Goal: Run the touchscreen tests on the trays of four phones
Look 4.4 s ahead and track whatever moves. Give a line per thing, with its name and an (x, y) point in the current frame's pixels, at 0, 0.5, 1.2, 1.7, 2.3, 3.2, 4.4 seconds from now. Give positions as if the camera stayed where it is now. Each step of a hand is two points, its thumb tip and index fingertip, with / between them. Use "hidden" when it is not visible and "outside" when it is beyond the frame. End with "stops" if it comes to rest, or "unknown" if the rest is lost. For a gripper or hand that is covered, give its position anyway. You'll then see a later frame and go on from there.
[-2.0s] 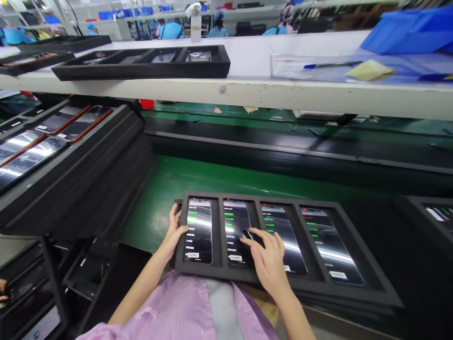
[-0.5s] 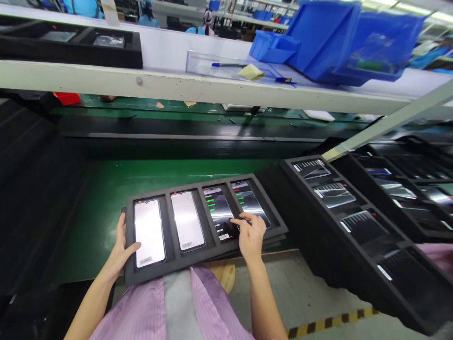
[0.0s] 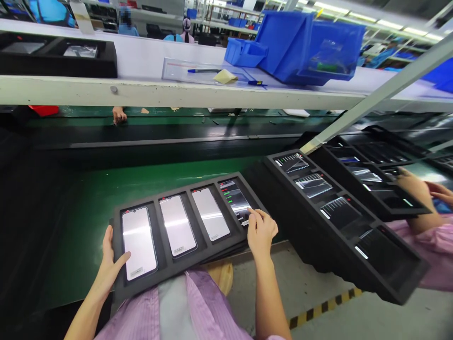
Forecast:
left hand: (127, 245)/(106, 226) (170, 233)/(165, 211) (165, 230)/(161, 207) (165, 228)/(163, 208) (134, 242)/(120, 223) (129, 260)/(108, 239) (125, 256)/(111, 229)
right hand: (251, 217)/(246, 210) (221, 215)/(237, 202) (223, 215)/(234, 203) (225, 215)/(235, 204) (250, 225)/(247, 221) (181, 259)/(177, 253) (190, 238)/(181, 236)

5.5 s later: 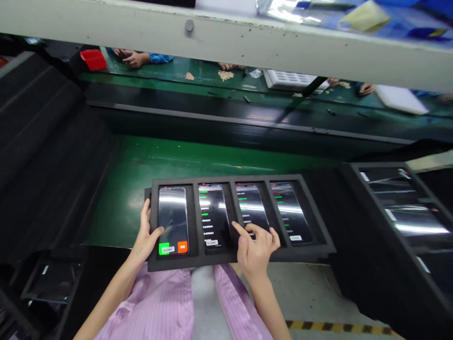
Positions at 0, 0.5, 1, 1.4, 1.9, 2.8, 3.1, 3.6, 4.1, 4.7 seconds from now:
left hand: (161, 225)/(146, 199) (161, 222)/(145, 198) (161, 224)/(144, 197) (160, 221)/(145, 196) (160, 220)/(145, 196) (162, 219)/(143, 199) (164, 237)/(144, 209) (162, 235)/(144, 207) (159, 231)/(145, 206) (159, 240)/(146, 207)
right hand: (244, 236)/(233, 223) (263, 232)/(251, 225) (262, 233)/(250, 227) (309, 221)/(292, 215) (310, 223)/(289, 220) (307, 223)/(293, 213) (309, 249)/(287, 236) (270, 249)/(255, 238) (219, 252)/(210, 244) (232, 243)/(222, 237)

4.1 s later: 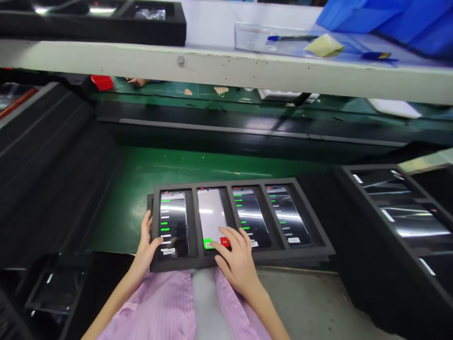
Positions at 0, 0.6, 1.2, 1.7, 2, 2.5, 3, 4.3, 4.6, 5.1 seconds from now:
left hand: (160, 234)/(147, 211) (160, 243)/(148, 212) (163, 238)/(147, 212) (160, 235)/(146, 211) (160, 232)/(145, 210) (160, 226)/(144, 209) (159, 225)/(146, 206) (207, 229)/(213, 231) (201, 226)/(208, 223) (196, 233)/(203, 232)
right hand: (216, 253)/(208, 246) (228, 244)/(219, 239) (224, 243)/(215, 238) (268, 248)/(253, 238) (268, 248)/(254, 240) (302, 249)/(294, 237) (307, 246)/(299, 234) (249, 229)/(242, 220) (248, 230)/(242, 219) (282, 239)/(265, 232)

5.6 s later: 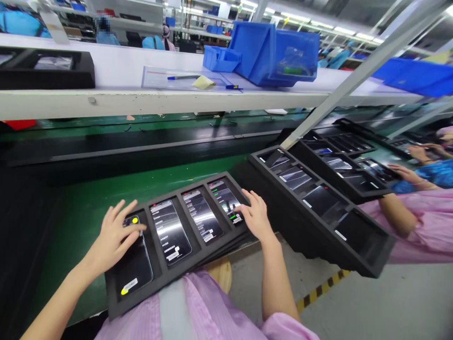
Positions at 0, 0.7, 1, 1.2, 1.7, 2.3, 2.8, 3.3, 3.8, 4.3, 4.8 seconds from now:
left hand: (135, 232)/(144, 227) (112, 257)/(97, 237) (121, 251)/(101, 229) (106, 250)/(103, 230) (125, 272)/(137, 259) (123, 259)/(129, 258) (115, 267)/(97, 247) (123, 273)/(103, 249) (119, 270)/(99, 250) (119, 267)/(98, 248) (125, 273)/(99, 254)
right hand: (241, 206)/(233, 211) (212, 235)/(201, 232) (204, 236)/(194, 236) (191, 246)/(179, 241) (184, 248)/(173, 239) (181, 244)/(177, 247) (190, 235)/(181, 229) (179, 248)/(168, 247) (203, 240)/(196, 233) (231, 223)/(231, 215) (243, 230)/(240, 223)

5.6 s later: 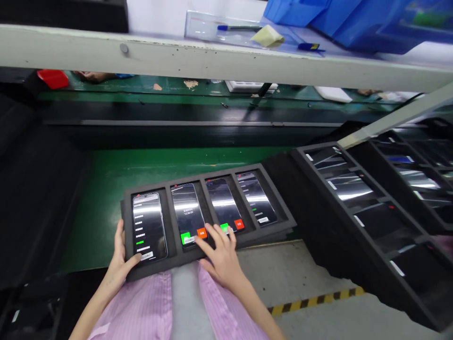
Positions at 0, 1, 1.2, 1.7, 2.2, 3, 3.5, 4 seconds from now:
right hand: (200, 255)/(195, 237) (220, 242)/(214, 230) (233, 236)/(228, 225) (259, 227)/(259, 217) (268, 233)/(266, 223) (232, 239)/(226, 231) (192, 247)/(187, 239) (220, 239)/(211, 229)

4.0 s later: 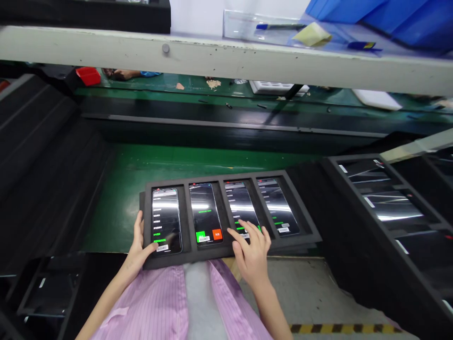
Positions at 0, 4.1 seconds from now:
black foam tray stack with four phones: (225, 213) (224, 192)
left hand: (159, 238)/(139, 212) (165, 181)/(163, 175)
right hand: (236, 242)/(227, 231) (282, 214)/(283, 214)

